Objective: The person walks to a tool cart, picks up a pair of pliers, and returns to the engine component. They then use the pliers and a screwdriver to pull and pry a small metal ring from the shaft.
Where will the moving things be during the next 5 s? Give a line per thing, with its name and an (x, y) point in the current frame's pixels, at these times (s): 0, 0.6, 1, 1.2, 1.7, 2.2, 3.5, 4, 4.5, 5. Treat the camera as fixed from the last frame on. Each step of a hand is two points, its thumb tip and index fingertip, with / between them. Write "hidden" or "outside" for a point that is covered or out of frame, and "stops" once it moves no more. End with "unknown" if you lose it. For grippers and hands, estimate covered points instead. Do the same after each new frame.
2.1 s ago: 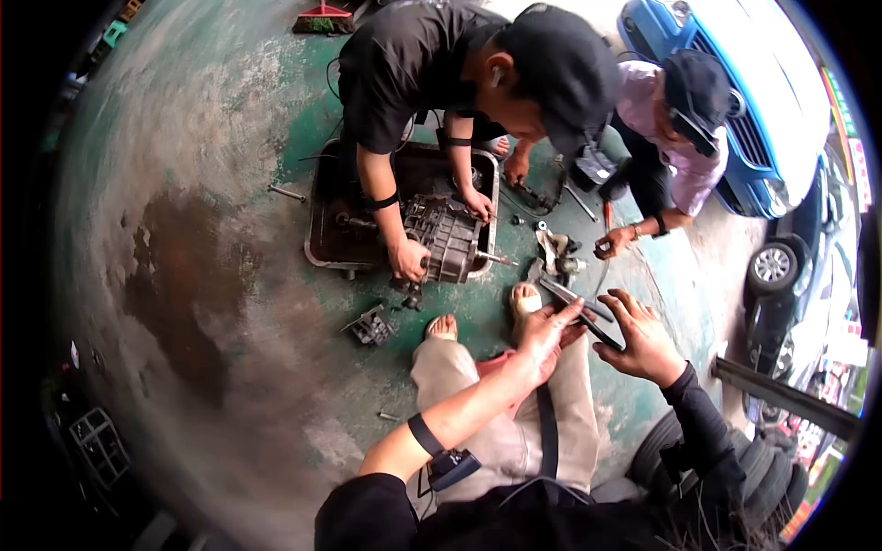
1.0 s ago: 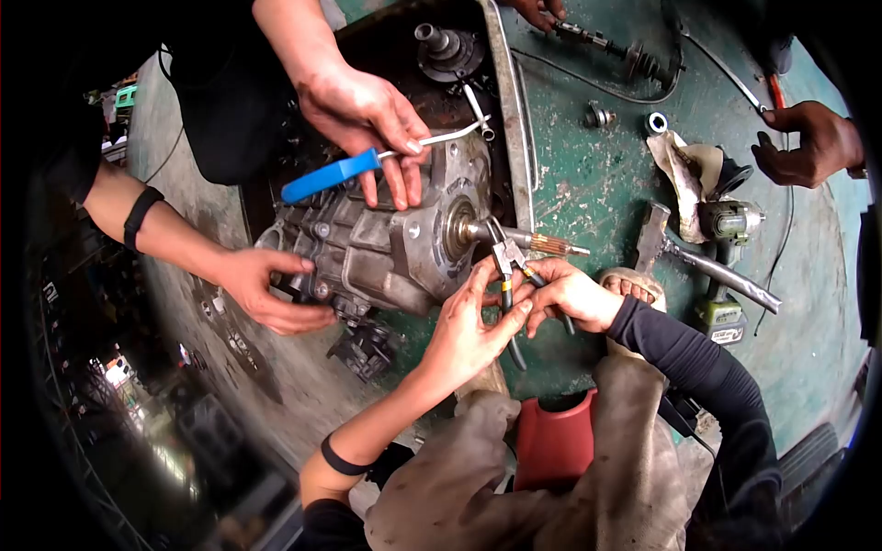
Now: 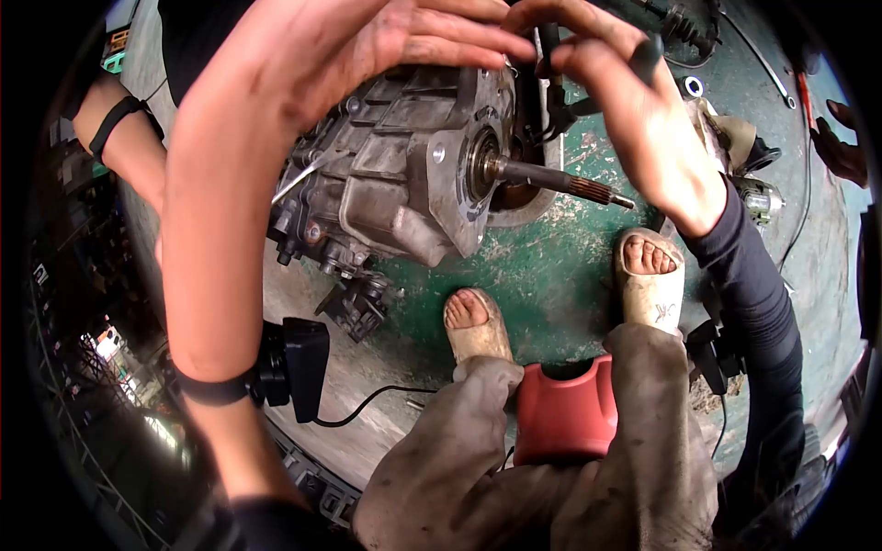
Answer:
snap ring pliers with yellow-trimmed handles: (586, 96) hidden hidden hidden hidden hidden hidden hidden (178, 431) (177, 409)
left hand: outside (593, 33)/(586, 33) (604, 33)/(597, 34) (600, 29)/(595, 33) (606, 87)/(585, 32) (268, 503)/(271, 486) outside/(244, 549) unknown
right hand: (559, 60)/(521, 17) (510, 80)/(487, 50) (528, 66)/(516, 45) (526, 63)/(510, 43) (564, 73)/(517, 27) unknown

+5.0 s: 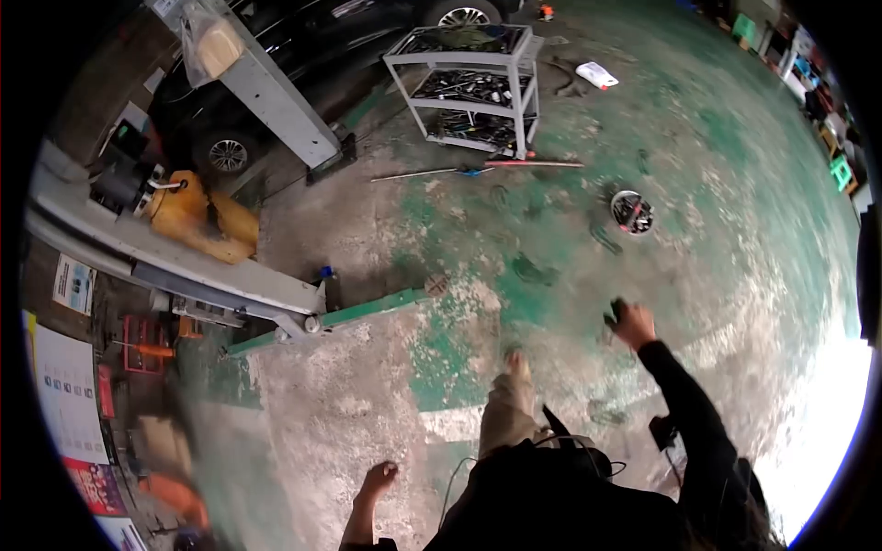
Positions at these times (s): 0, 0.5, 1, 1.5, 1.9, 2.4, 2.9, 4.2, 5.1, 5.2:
snap ring pliers with yellow-trimmed handles: (615, 314) (575, 232) hidden hidden hidden hidden hidden hidden hidden hidden
black and yellow screwdriver: hidden hidden hidden hidden (508, 145) (508, 145) (508, 145) (458, 141) (459, 149) (458, 150)
heavy L-shaped socket bar: hidden hidden hidden hidden hidden (491, 142) (491, 142) (462, 158) stops
wire brush with dark handle: hidden hidden hidden (506, 142) (506, 142) (506, 142) (506, 142) (506, 142) (483, 117) (483, 119)
left hand: (399, 468)/(398, 465) (401, 159)/(402, 162) (424, 128)/(426, 128) (478, 133)/(479, 133) (498, 126)/(496, 128) (464, 115)/(463, 117) (433, 99)/(438, 105) (464, 141)/(472, 140) stops
right hand: (604, 318)/(615, 306) (565, 234)/(573, 227) (471, 132)/(468, 128) (477, 151)/(476, 146) (504, 200)/(507, 194) (502, 203)/(508, 196) (504, 202)/(508, 195) (504, 200)/(508, 194) (474, 118)/(476, 120) (475, 127)/(477, 127)

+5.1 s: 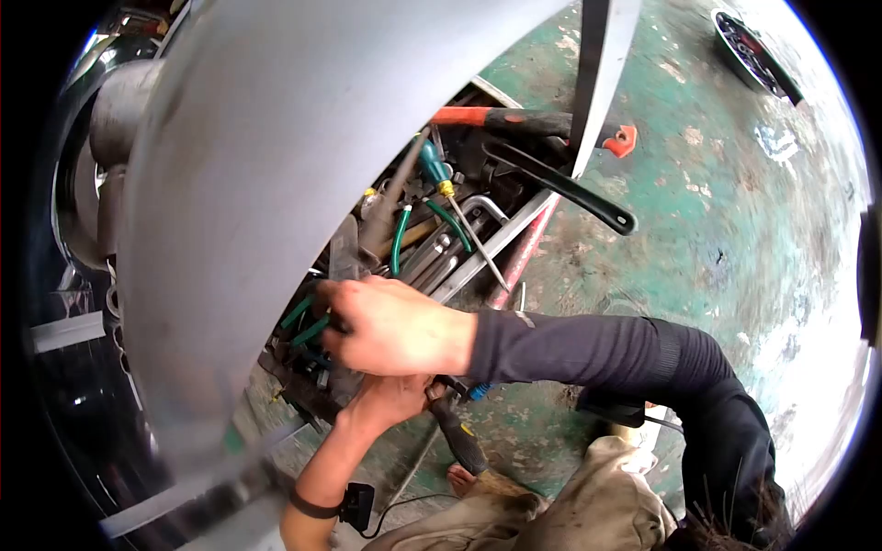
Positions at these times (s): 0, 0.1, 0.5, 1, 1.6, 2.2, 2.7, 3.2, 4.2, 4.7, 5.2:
black and yellow screwdriver: (458, 434) (461, 434) (466, 433) (463, 433) (466, 435) (469, 429) (470, 427) (288, 440) (273, 437) (272, 435) (265, 436)
heavy L-shaped socket bar: (470, 371) (471, 369) (474, 363) (477, 361) (481, 361) (491, 363) (489, 354) (309, 372) (251, 462) (240, 451) (242, 444)
pipe wrench with dark green handle: (565, 186) (565, 186) (550, 180) (471, 246) (471, 246) (471, 246) (471, 246) (484, 218) (521, 223) (431, 241) (395, 326)
wire brush with dark handle: (345, 262) (357, 276) (370, 304) (370, 304) (370, 304) (370, 304) (370, 304) hidden hidden hidden hidden
long tool with orange and black handle: (524, 123) (524, 123) (524, 123) (524, 123) (549, 124) (608, 143) (562, 124) (528, 123) stops
left hand: (435, 381)/(435, 350) (433, 376)/(432, 347) (441, 384)/(448, 343) (439, 381)/(443, 349) (442, 383)/(446, 346) (444, 381)/(447, 343) (430, 365)/(468, 330) (310, 326)/(298, 333) (292, 370)/(276, 368) (271, 373)/(261, 363) (270, 378)/(276, 372)
right hand: (333, 330)/(344, 312) (393, 356)/(392, 334) (595, 218)/(606, 219) (580, 211)/(576, 189) (592, 139)/(588, 128) (622, 167)/(619, 155) (630, 118)/(616, 101) (512, 306)/(492, 296) (523, 296)/(488, 279) (517, 229)/(475, 226) (476, 317)/(457, 304)

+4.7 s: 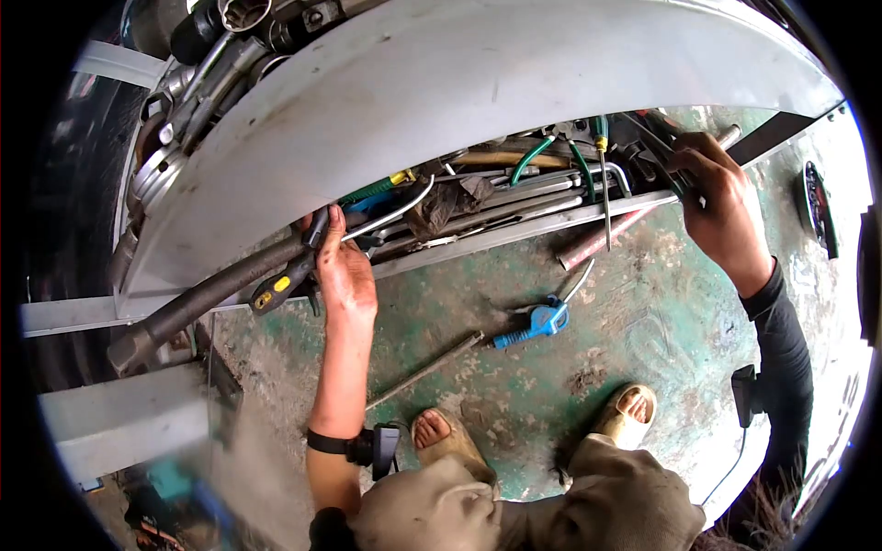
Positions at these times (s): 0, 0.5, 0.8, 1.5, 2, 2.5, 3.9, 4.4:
black and yellow screwdriver: (280, 285) (259, 286) (260, 294) (305, 252) stops
heavy L-shaped socket bar: (214, 293) (216, 288) (223, 311) (403, 337) stops
pipe wrench with dark green handle: (668, 158) (675, 195) stops
left hand: (333, 206)/(320, 193) (312, 219)/(320, 218) (316, 225)/(350, 233) (423, 184)/(422, 167) (459, 222)/(475, 198) (435, 213)/(449, 181) (387, 177)/(389, 142) (389, 173)/(388, 137)
right hand: (698, 192)/(677, 173) (607, 249)/(600, 229) (553, 208)/(551, 182) (537, 216)/(542, 191) (644, 145)/(639, 128) (581, 221)/(574, 196) (544, 229)/(530, 220) (430, 213)/(437, 212)

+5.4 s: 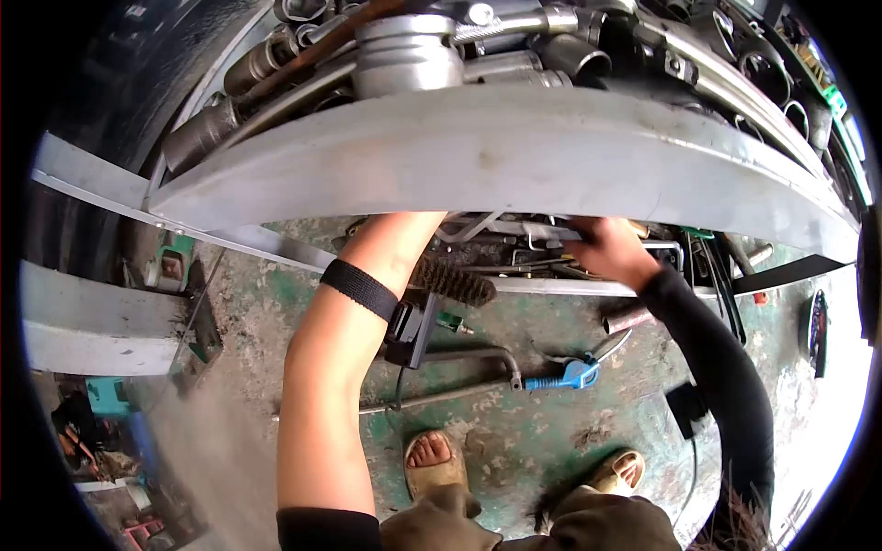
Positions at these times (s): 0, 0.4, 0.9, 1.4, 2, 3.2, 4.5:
black long-nose snap ring pliers: hidden (710, 380) (680, 397) (596, 425) (607, 435) hidden hidden
heavy L-shaped socket bar: (466, 355) (466, 355) (466, 355) (462, 380) (510, 401) hidden hidden
left hand: (515, 189)/(515, 152) (569, 247)/(567, 206) (525, 356)/(540, 311) (429, 396)/(428, 368) (473, 411)/(477, 388) outside/(742, 529) unknown
right hand: (569, 236)/(567, 219) (705, 408)/(684, 381) (666, 398)/(659, 422) (580, 441)/(581, 445) (599, 448)/(594, 464) unknown

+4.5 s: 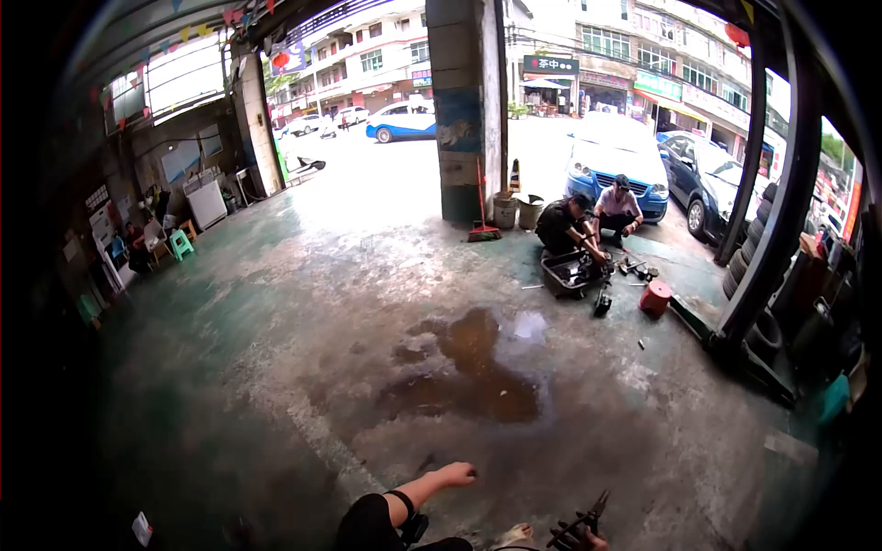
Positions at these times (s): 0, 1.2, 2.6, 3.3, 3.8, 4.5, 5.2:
black long-nose snap ring pliers: (590, 521) (696, 208) (612, 258) stops
left hand: (471, 479)/(473, 475) (692, 199)/(692, 200) (612, 256)/(614, 257) stops
right hand: (590, 526)/(578, 518) (698, 214)/(693, 215) (614, 257)/(611, 258) stops

